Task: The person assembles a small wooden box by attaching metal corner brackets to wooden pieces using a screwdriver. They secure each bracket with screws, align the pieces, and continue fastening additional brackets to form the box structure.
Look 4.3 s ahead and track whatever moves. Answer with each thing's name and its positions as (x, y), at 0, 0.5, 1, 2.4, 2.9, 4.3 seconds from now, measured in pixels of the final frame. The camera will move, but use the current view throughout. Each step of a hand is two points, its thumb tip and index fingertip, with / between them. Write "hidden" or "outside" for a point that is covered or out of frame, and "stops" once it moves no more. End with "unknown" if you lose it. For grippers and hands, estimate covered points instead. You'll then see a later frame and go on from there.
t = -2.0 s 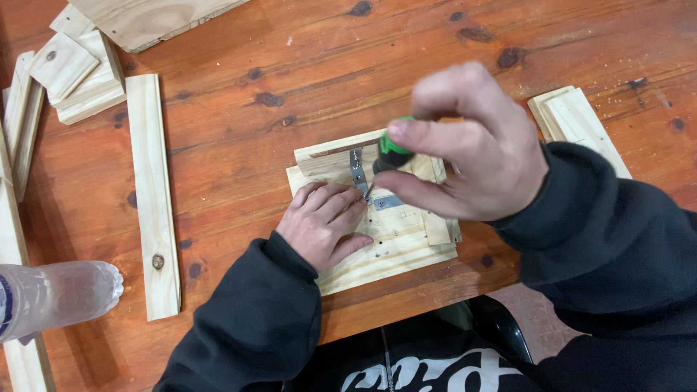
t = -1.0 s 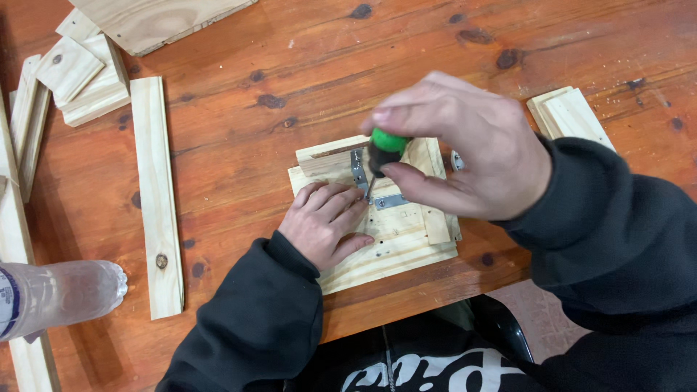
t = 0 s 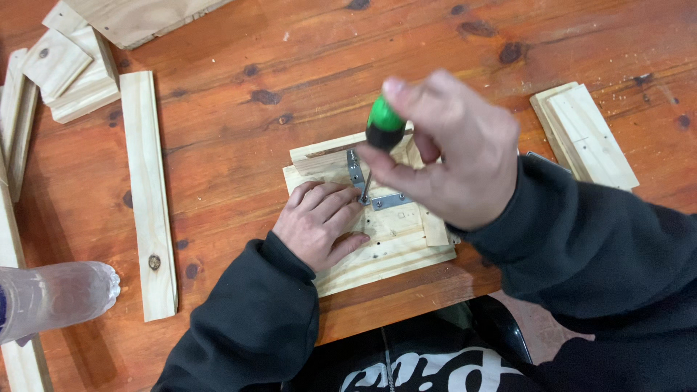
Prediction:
green and black screwdriver: (381, 133) (622, 194) (467, 212) hidden hidden (463, 224)
right hand: (358, 143)/(389, 95) (592, 204)/(674, 196) (464, 226)/(480, 216) (376, 170)/(376, 175) (362, 179)/(368, 183) (458, 184)/(474, 171)

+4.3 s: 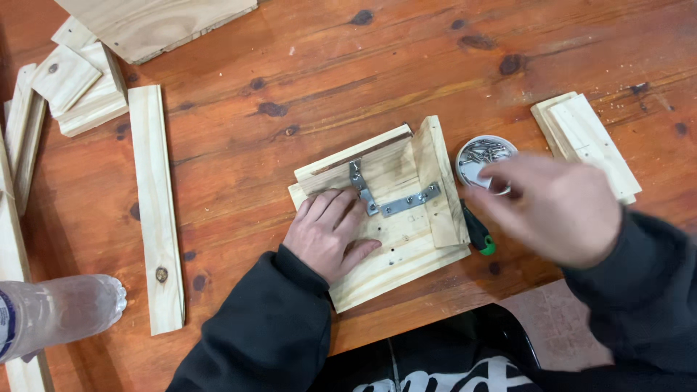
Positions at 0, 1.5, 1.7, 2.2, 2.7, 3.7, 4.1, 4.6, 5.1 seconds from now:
green and black screwdriver: (475, 229) (406, 108) (404, 106) (396, 90) (385, 113) (386, 104) (392, 125) (391, 102) (399, 97)
right hand: (469, 189)/(484, 176) (414, 107)/(418, 54) (405, 107)/(411, 52) (381, 96)/(389, 24) (378, 127)/(381, 56) (363, 129)/(395, 70) (370, 147)/(410, 87) (370, 121)/(406, 60) (381, 105)/(425, 44)

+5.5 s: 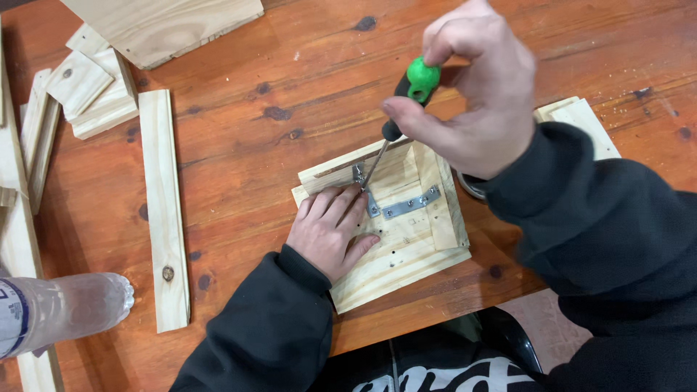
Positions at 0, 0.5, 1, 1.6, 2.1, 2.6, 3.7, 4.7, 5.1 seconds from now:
green and black screwdriver: (404, 105) (393, 107) (389, 122) (381, 132) (374, 123) (382, 124) (370, 136) (382, 133) (659, 148)
left hand: (379, 235)/(365, 196) (379, 236)/(365, 196) (378, 236)/(365, 196) (377, 235)/(364, 197) (377, 236)/(365, 198) (377, 236)/(365, 199) (378, 234)/(365, 197) (399, 282)/(366, 209) (399, 291)/(367, 209)
right hand: (384, 101)/(430, 60) (371, 118)/(400, 63) (389, 127)/(404, 78) (375, 148)/(394, 98) (373, 135)/(381, 92) (377, 137)/(399, 93) (376, 138)/(374, 106) (368, 146)/(398, 96) (675, 164)/outside

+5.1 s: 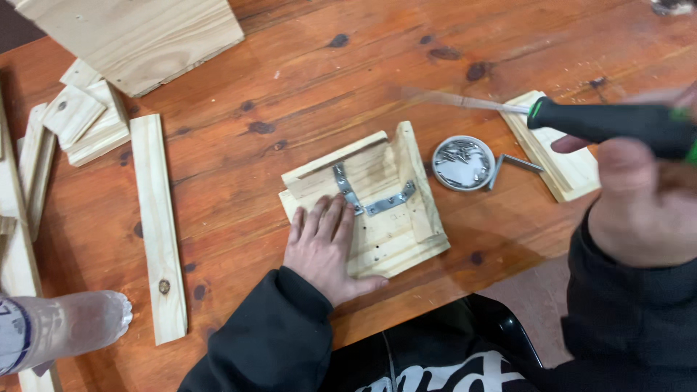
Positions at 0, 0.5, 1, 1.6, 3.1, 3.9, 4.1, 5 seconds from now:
green and black screwdriver: (583, 120) (472, 216) (450, 210) stops
small pine board with pilot holes: (566, 158) (566, 158) (566, 158) (572, 141) (393, 276) (400, 274) (397, 277) (404, 294)
metal corner bracket: (506, 160) (506, 160) (506, 160) (506, 160) (506, 160) (511, 153) (512, 153) (472, 236)
left hand: (386, 283)/(350, 207) (381, 268)/(347, 197) (370, 250)/(339, 182) (553, 305)/(547, 242) (384, 305)/(369, 270) (390, 306)/(374, 274) (387, 309)/(371, 279) (397, 334)/(384, 291)
right hand: (597, 132)/(655, 113) (472, 231)/(498, 242) (510, 209)/(526, 218) (570, 179)/(611, 159) (517, 167)/(525, 155) (543, 156)/(538, 158) (544, 156)/(540, 159) (508, 221)/(501, 223)

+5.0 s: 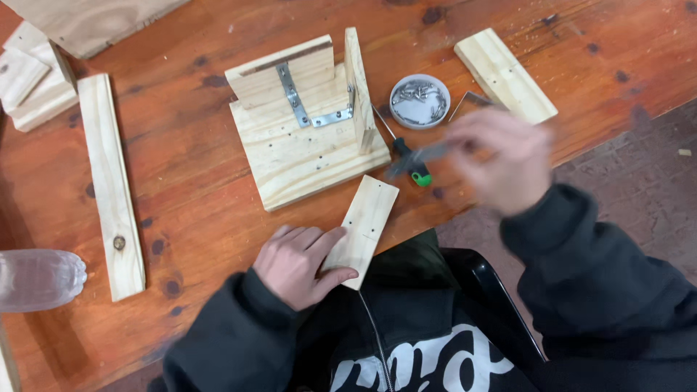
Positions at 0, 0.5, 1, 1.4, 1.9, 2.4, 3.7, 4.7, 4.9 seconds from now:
small pine board with pilot holes: (362, 231) (382, 225) (395, 216) (394, 213) (394, 214) (396, 211) (399, 215) stops
metal corner bracket: (419, 158) (382, 211) (407, 203) (406, 205) (406, 205) (407, 201) (408, 202) (401, 209) (399, 210)
left hand: (357, 270)/(343, 231) (389, 268)/(353, 219) (405, 246)/(364, 213) (385, 221)/(377, 207) (384, 215)/(376, 204) (386, 209)/(378, 202) (384, 207)/(376, 204) (372, 196)/(374, 201) (369, 196)/(377, 200)
right hand: (453, 140)/(445, 140) (395, 196)/(391, 183) (423, 202)/(412, 174) (422, 211)/(411, 190) (431, 227)/(418, 180) (420, 108)/(418, 95) (410, 91)/(408, 93) (376, 198)/(370, 205) (388, 202)/(378, 195)

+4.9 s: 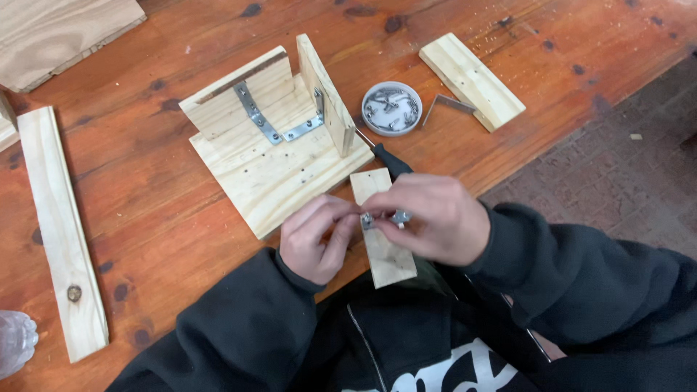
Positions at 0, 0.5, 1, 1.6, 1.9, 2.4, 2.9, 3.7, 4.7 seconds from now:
metal corner bracket: (388, 220) (392, 219) (400, 207) stops
left hand: (354, 209)/(363, 212) (374, 220)/(375, 221) (369, 187)/(370, 188) (374, 182)/(375, 186) (374, 182)/(375, 186) (374, 183)/(374, 188) (373, 184)/(375, 188) (382, 194)/(378, 191) (388, 216)/(380, 216)
right hand: (375, 213)/(364, 207) (398, 193)/(388, 187) (404, 115)/(392, 97) (385, 111)/(373, 108) (381, 110)/(373, 109) (378, 109)/(370, 104) (382, 116)/(371, 110) (385, 194)/(381, 183) (402, 203)/(394, 173)

